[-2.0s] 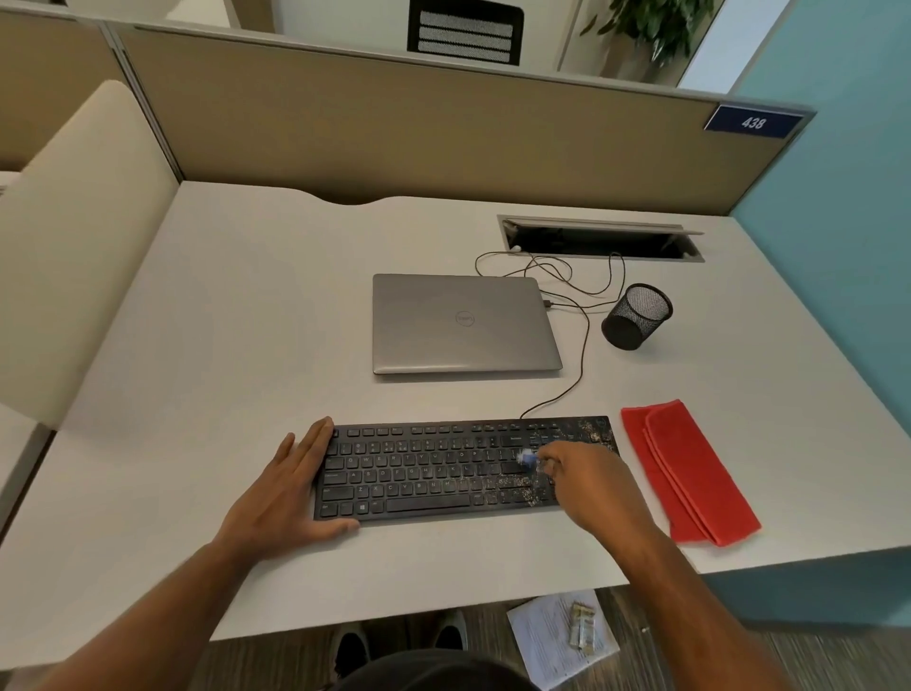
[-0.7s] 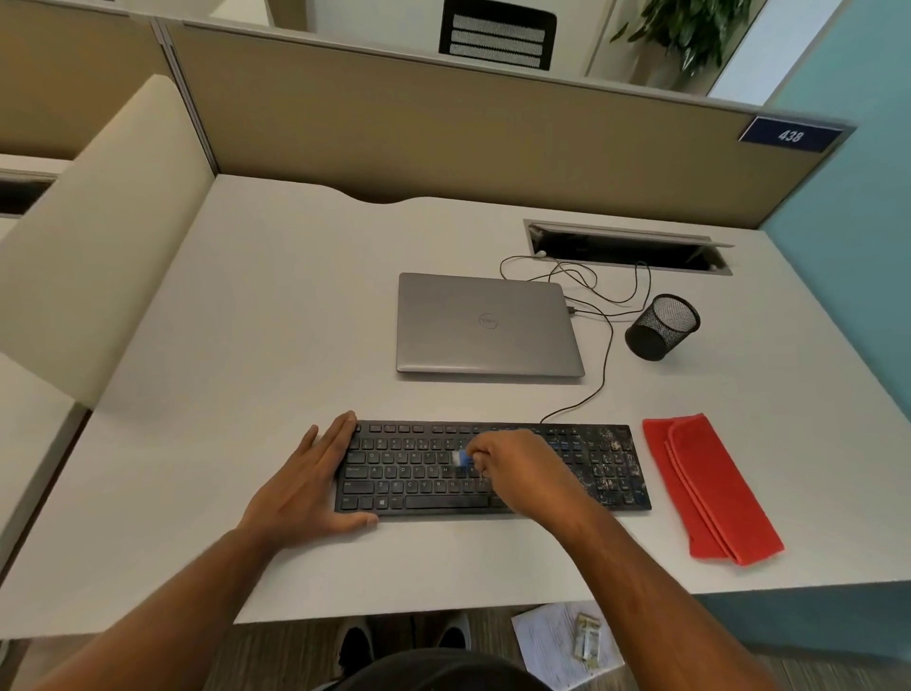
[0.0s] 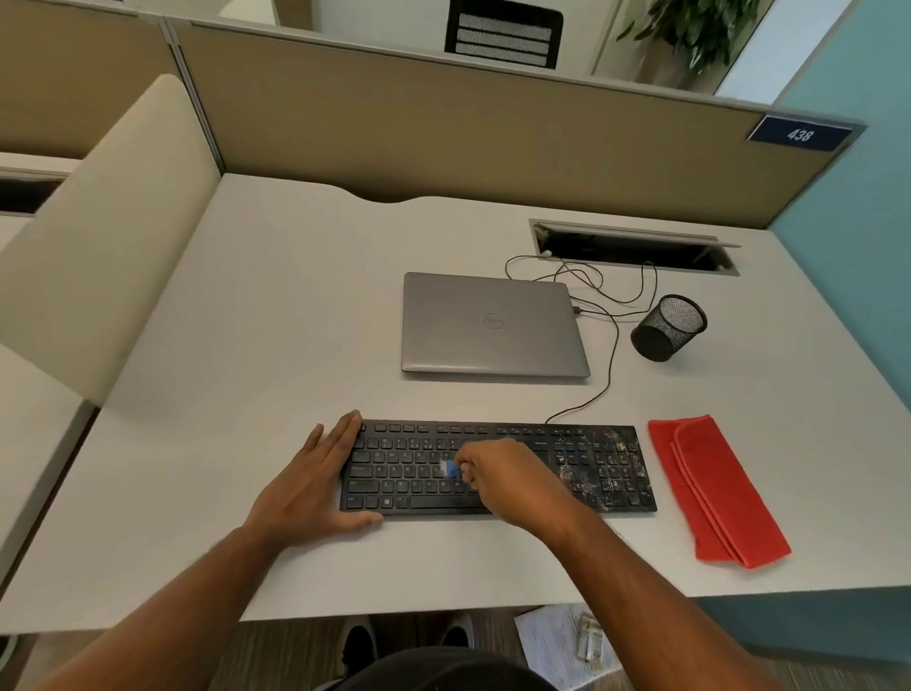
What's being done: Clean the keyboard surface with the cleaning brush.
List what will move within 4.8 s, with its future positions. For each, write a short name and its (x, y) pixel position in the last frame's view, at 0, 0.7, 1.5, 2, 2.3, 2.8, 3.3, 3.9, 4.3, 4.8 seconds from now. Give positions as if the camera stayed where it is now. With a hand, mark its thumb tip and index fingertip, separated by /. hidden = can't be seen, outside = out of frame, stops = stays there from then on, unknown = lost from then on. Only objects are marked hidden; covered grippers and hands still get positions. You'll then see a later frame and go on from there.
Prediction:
small blue cleaning brush: (454, 469) (448, 465) (467, 465) (463, 479) (462, 478) (454, 464) (488, 475) (477, 483) (472, 473) (462, 478)
right hand: (479, 469)/(458, 476) (450, 451)/(446, 457) (479, 447)/(477, 458) (468, 470)/(468, 479) (465, 466)/(463, 473) (460, 465)/(453, 456) (496, 462)/(493, 470) (485, 476)/(478, 474) (483, 465)/(478, 467) (469, 469)/(463, 471)

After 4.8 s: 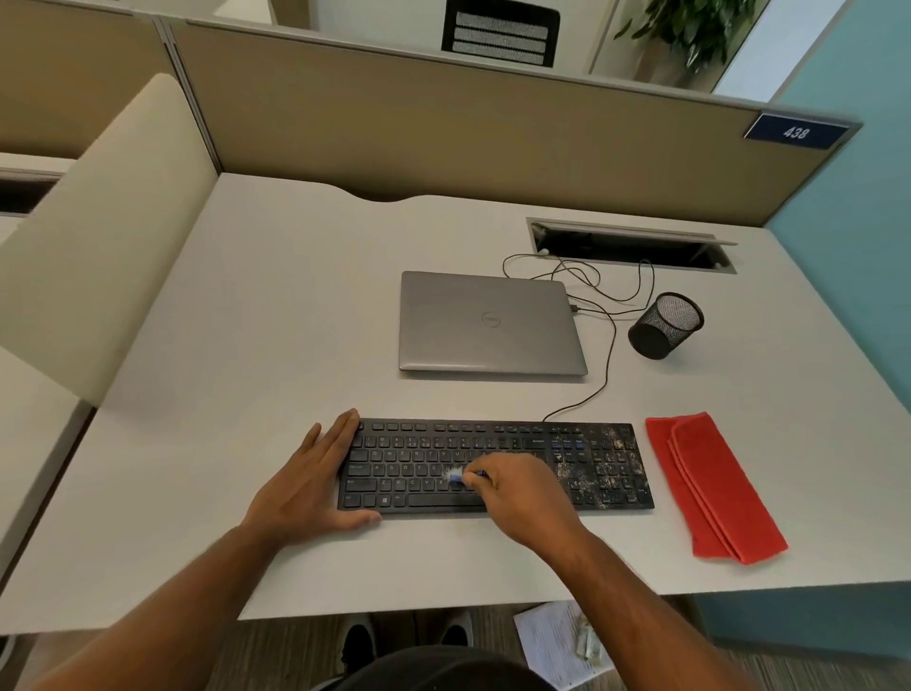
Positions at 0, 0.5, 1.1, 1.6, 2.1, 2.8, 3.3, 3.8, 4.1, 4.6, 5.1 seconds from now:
small blue cleaning brush: (460, 476) (442, 464) (443, 473) (483, 462) (491, 480) (494, 480) (502, 458) (502, 475) (487, 478) (512, 461) (517, 476)
right hand: (466, 467)/(460, 469) (450, 461)/(444, 455) (450, 460)/(445, 469) (494, 448)/(489, 461) (504, 461)/(500, 478) (508, 464)/(501, 477) (511, 450)/(504, 464) (515, 466)/(511, 471) (497, 467)/(492, 470) (526, 459)/(519, 463) (533, 470)/(524, 478)

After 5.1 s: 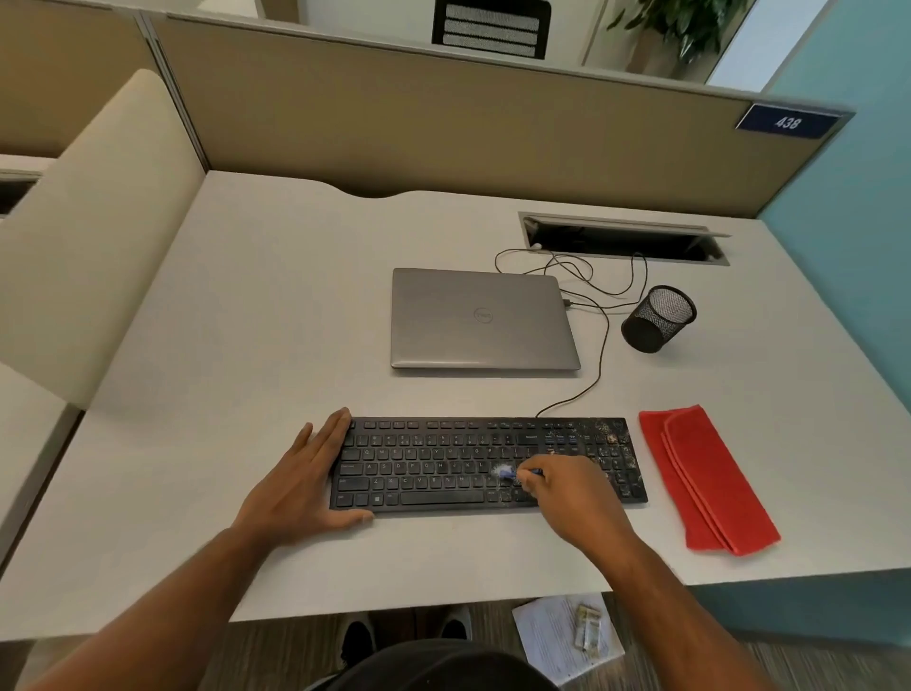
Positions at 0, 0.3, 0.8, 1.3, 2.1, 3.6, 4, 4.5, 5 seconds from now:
small blue cleaning brush: (510, 473) (520, 465) (521, 479) (517, 473) (521, 459) (556, 465) (561, 479) (528, 471) (522, 489)
right hand: (525, 467)/(517, 475) (533, 461)/(525, 467) (537, 465)/(528, 475) (531, 469)/(525, 465) (535, 451)/(528, 448) (573, 461)/(562, 468) (577, 478)/(567, 478) (540, 470)/(531, 472) (537, 482)/(522, 479)

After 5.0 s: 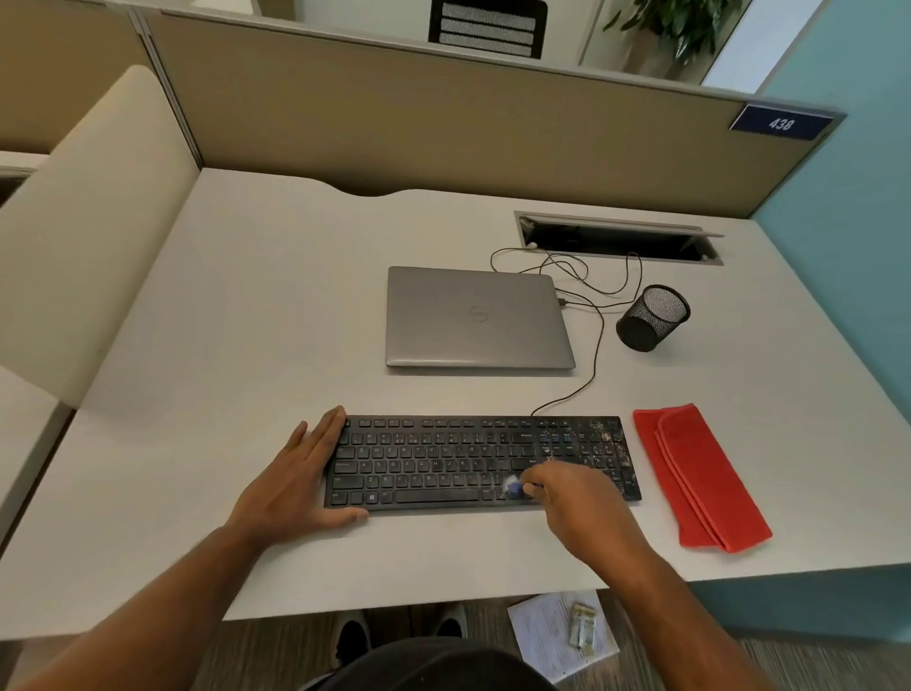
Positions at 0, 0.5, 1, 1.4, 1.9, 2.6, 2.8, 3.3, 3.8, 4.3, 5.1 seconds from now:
small blue cleaning brush: (517, 487) (515, 464) (513, 472) (507, 469) (500, 471) (494, 459) (487, 489) (486, 483) (435, 462) (448, 465) (471, 489)
right hand: (532, 480)/(517, 477) (545, 484)/(509, 454) (527, 474)/(515, 468) (518, 470)/(506, 472) (516, 469)/(504, 473) (505, 460)/(491, 460) (512, 488)/(485, 487) (515, 480)/(490, 477) (452, 459)/(437, 458) (475, 465)/(447, 463) (503, 478)/(481, 486)

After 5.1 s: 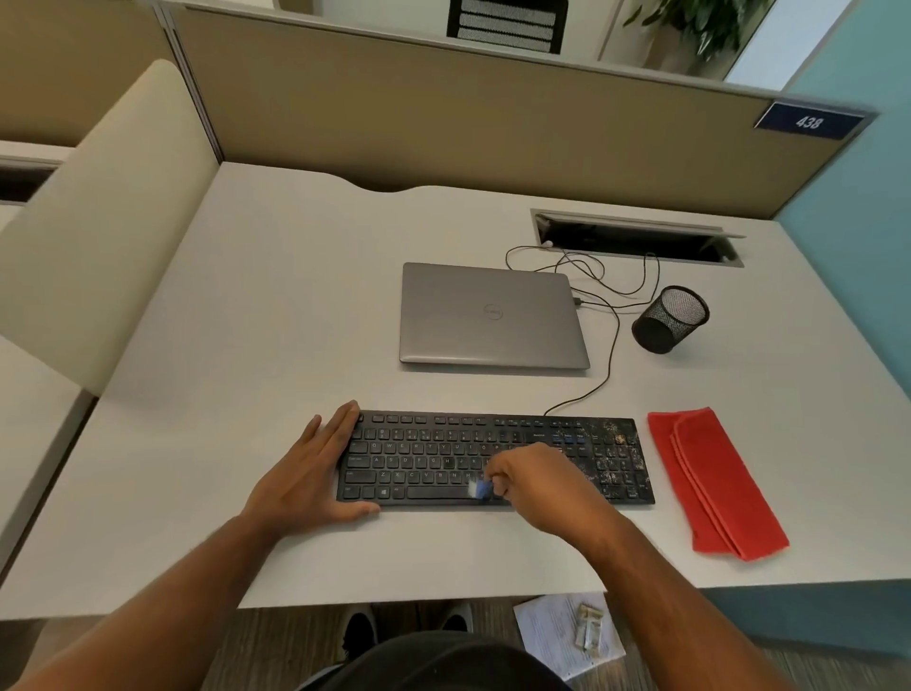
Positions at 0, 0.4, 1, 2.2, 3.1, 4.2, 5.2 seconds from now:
small blue cleaning brush: (483, 487) (486, 471) (508, 487) (499, 483) (491, 483) (491, 502) (526, 492)
right hand: (515, 477)/(492, 485) (520, 471)/(493, 473) (528, 479)/(504, 481) (526, 484)/(501, 477) (503, 474)/(499, 483) (504, 528)/(498, 513) (548, 483)/(526, 479)

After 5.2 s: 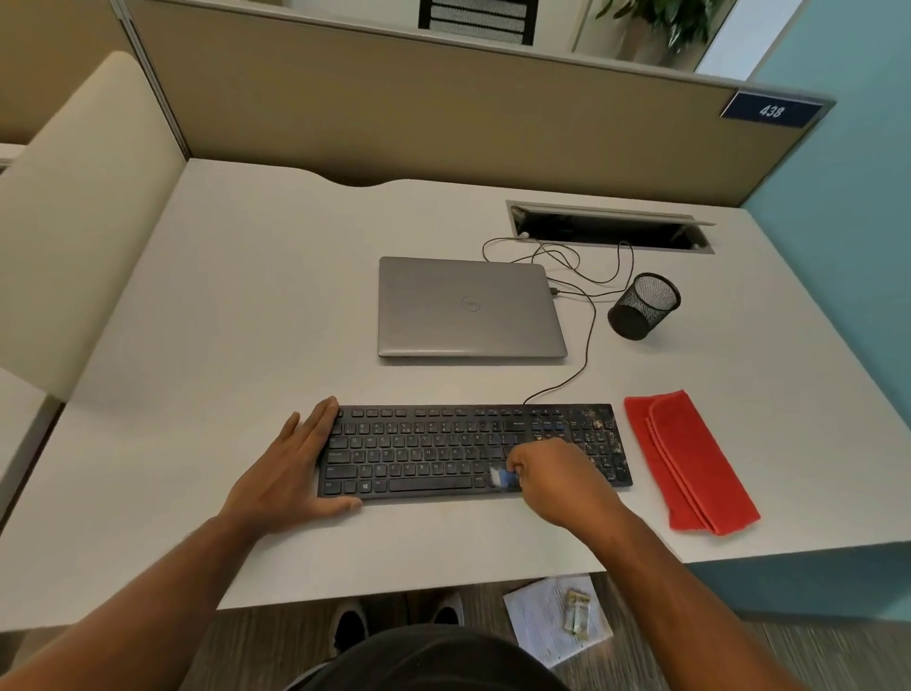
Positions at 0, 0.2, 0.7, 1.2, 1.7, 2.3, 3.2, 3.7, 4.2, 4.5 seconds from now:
small blue cleaning brush: (507, 479) (508, 455) (507, 486) (515, 469) (494, 490) (516, 492) (507, 469) (511, 448) (549, 475) (548, 484)
right hand: (527, 469)/(506, 466) (533, 456)/(511, 448) (525, 478)/(514, 487) (529, 469)/(523, 478) (508, 510)/(500, 496) (535, 504)/(526, 498) (527, 465)/(514, 469) (531, 450)/(518, 446) (568, 453)/(556, 467) (569, 481)/(550, 480)

